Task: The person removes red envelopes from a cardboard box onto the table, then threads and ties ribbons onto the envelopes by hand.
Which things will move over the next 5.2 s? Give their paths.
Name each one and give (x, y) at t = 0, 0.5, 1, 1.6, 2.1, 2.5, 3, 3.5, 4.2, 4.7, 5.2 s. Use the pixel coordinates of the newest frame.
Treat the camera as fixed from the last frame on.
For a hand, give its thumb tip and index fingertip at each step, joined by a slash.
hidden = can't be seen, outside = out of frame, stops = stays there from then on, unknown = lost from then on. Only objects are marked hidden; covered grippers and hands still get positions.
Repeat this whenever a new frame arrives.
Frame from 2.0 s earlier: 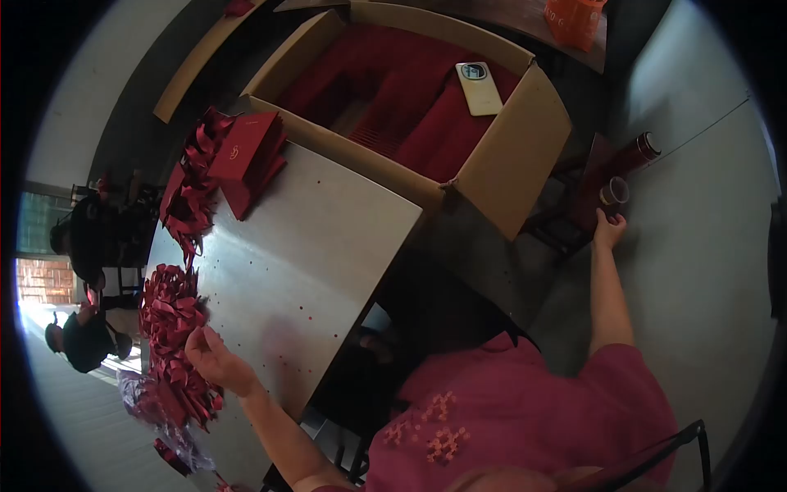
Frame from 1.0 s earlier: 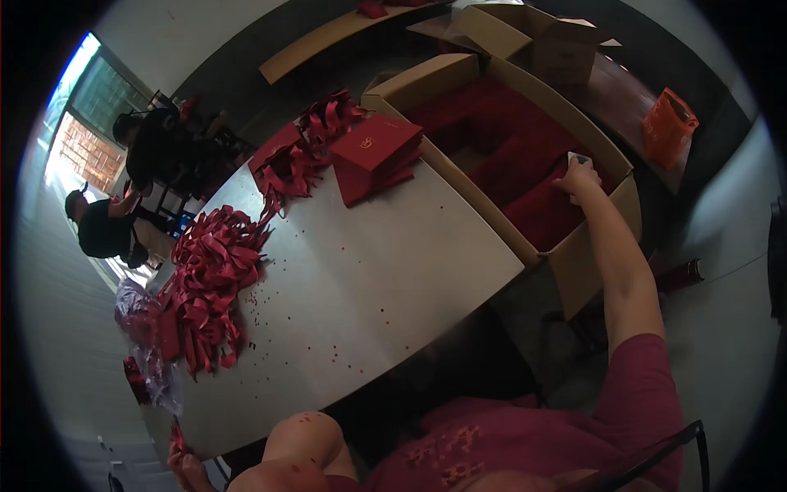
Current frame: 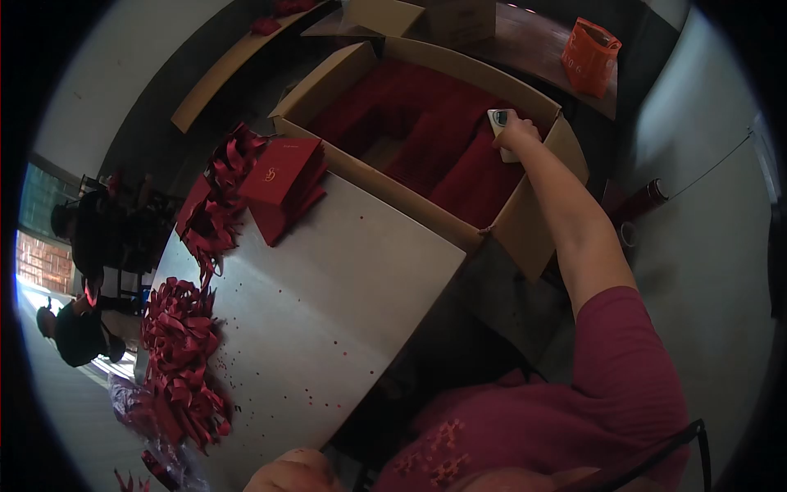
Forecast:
left hand: (300, 474)/(273, 403) (305, 360)/(279, 315) (290, 324)/(274, 301) (296, 323)/(286, 307) (301, 320)/(293, 308) (303, 319)/(295, 309) (305, 321)/(296, 312) (307, 321)/(299, 313) stops
right hand: (494, 145)/(511, 114) (426, 153)/(442, 126) (398, 182)/(409, 148) (426, 167)/(415, 136) (429, 159)/(429, 138) (416, 161)/(413, 157) (412, 168)/(409, 160) (414, 159)/(417, 156) (420, 149)/(419, 145) (424, 144)/(425, 144) (408, 157)/(410, 154)

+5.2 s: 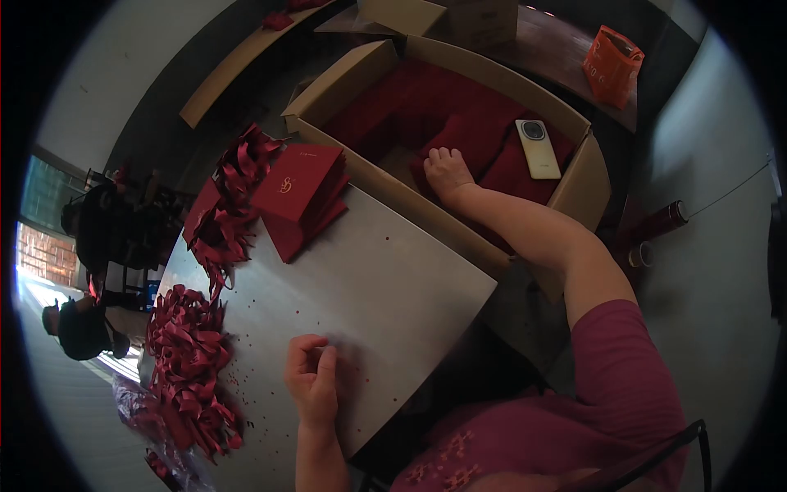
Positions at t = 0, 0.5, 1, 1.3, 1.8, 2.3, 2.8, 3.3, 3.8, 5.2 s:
stack of red envelopes: (455, 145) (455, 145) (455, 145) (455, 145) (428, 136) (432, 117) (240, 119) (274, 199) (272, 201) (284, 184)
red envelope with gold logo: hidden hidden hidden hidden hidden hidden hidden hidden (255, 206) (292, 370)
left hand: (331, 350)/(324, 343) (333, 351)/(326, 345) (333, 351)/(326, 345) (333, 350)/(326, 344) (333, 350)/(328, 349) (327, 349)/(325, 348) (325, 347)/(324, 344) (329, 346)/(326, 343) (321, 346)/(319, 341) (276, 380)/(259, 378)
right hand: (433, 169)/(434, 165) (432, 167)/(432, 161) (426, 177)/(428, 173) (428, 178)/(430, 175) (442, 150)/(443, 124) (457, 112)/(455, 92) (279, 141)/(248, 110) (302, 239)/(274, 209) (285, 220)/(263, 205) (179, 355)/(170, 357)

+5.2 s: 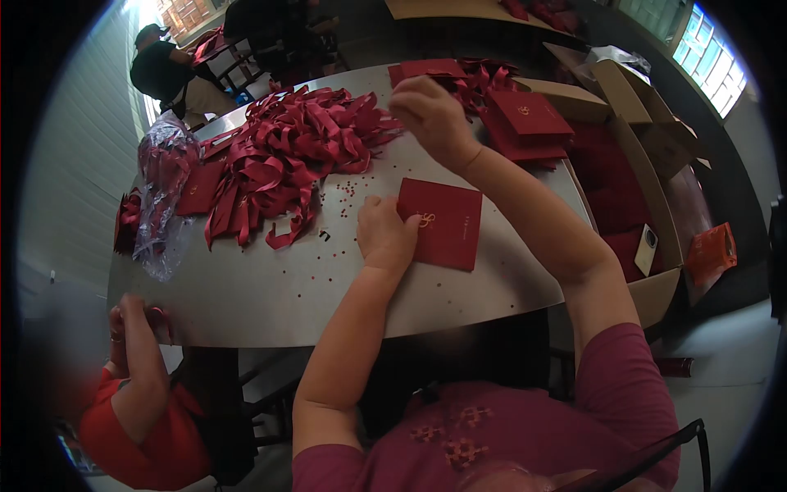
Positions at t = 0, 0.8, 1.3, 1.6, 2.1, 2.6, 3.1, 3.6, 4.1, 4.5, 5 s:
red envelope with gold logo: (438, 224) (464, 227) (461, 221) (462, 227) (462, 225) (475, 230) (473, 240) (475, 245) (470, 246) (471, 242) (469, 238)
red satin ribbon: hidden (537, 257) (516, 222) (468, 212) (466, 209) (531, 219) (526, 225) stops
small bunch of red ribbons: (389, 125) (423, 162) stops
left hand: (413, 220)/(397, 205) (427, 210)/(420, 208) (430, 197)/(431, 188) (437, 201)/(443, 189) (441, 199)/(443, 184) (455, 210)/(449, 188) (452, 219)/(447, 202) (458, 218)/(457, 209) (447, 201)/(443, 202) (433, 197)/(438, 200) (435, 200)/(434, 198)
right hand: (396, 111)/(390, 103) (479, 186)/(475, 174) (463, 195)/(462, 191) (462, 197)/(461, 191) (461, 192)/(455, 191) (475, 184)/(476, 179) (468, 194)/(471, 190) (469, 194)/(469, 192) (466, 200)/(466, 197) (471, 196)/(470, 192) (458, 212)/(459, 206)

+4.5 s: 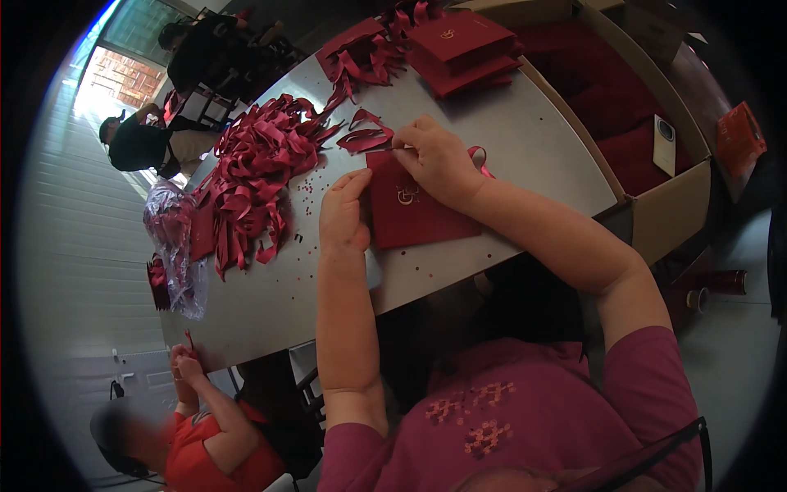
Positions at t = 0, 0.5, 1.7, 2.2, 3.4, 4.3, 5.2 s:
red envelope with gold logo: (423, 198) (410, 195) (417, 202) (426, 204) (436, 214) stops
red satin ribbon: (477, 159) (468, 163) (395, 168) (413, 176) (476, 186) (440, 207) (405, 222)
left hand: (364, 168)/(373, 168) (363, 172)/(364, 170) (375, 180)/(378, 165) (383, 182)/(389, 179) (376, 195)/(376, 202) (443, 210)/(437, 208) (420, 246)/(433, 251)
right hand: (400, 152)/(400, 147) (389, 174)/(386, 168) (393, 175)/(389, 169) (415, 190)/(414, 178) (468, 184)/(455, 169) (452, 163)/(440, 154) (447, 260)/(434, 242)

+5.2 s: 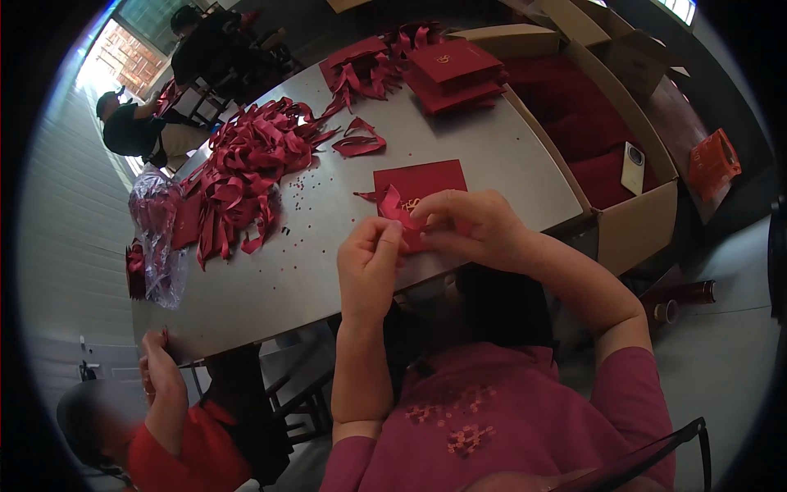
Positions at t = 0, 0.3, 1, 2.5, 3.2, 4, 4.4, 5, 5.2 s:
red satin ribbon: (396, 209) (406, 206) (405, 206) (401, 197) (408, 190) (407, 196) (407, 203) (392, 196) (395, 191)
left hand: (406, 233)/(417, 240) (426, 236)/(427, 221) (410, 234)/(421, 220) (381, 235)/(379, 231) (387, 223)/(377, 205) (406, 231)/(404, 211) (388, 216)/(386, 206) (384, 233)/(384, 215) (386, 234)/(383, 215)
right hand: (432, 241)/(422, 223) (435, 238)/(421, 197) (438, 241)/(428, 221) (418, 213)/(417, 210) (419, 212)/(420, 206) (417, 210)/(415, 206) (418, 214)/(415, 208) (409, 229)/(400, 224) (407, 230)/(407, 226)

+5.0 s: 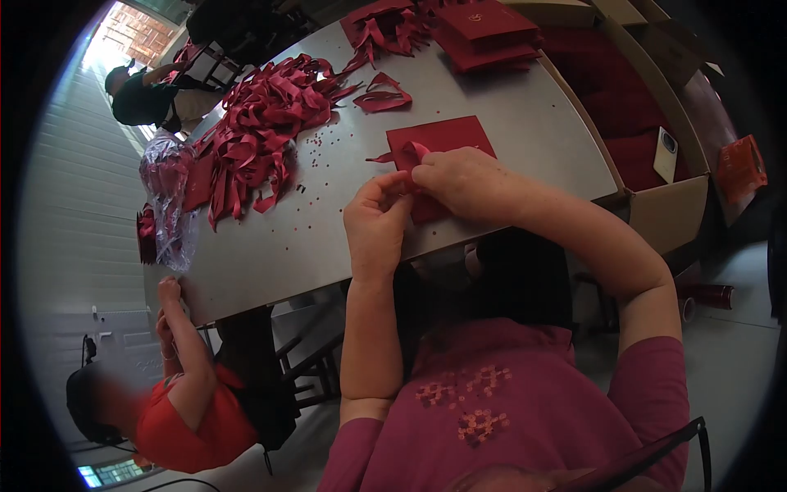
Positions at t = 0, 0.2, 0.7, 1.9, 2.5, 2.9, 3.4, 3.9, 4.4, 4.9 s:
red envelope with gold logo: (443, 167) (443, 165) (436, 163) (432, 151) (425, 151) (428, 156) (432, 156) (436, 159) (437, 164) (436, 156)
left hand: (408, 193)/(408, 174) (410, 194)/(408, 174) (410, 194)/(409, 167) (405, 191)/(403, 176) (410, 192)/(410, 186) (405, 190)/(407, 188) (419, 195)/(414, 190) (416, 195)/(417, 192) (416, 191)/(418, 183) (422, 188)/(417, 179)
right hand: (435, 190)/(425, 184) (432, 192)/(433, 187) (428, 194)/(430, 196) (422, 189)/(425, 186) (426, 194)/(427, 187) (426, 188)/(421, 185) (429, 187)/(430, 188) (432, 188)/(434, 189) (432, 190)/(434, 189) (447, 187)/(452, 186)

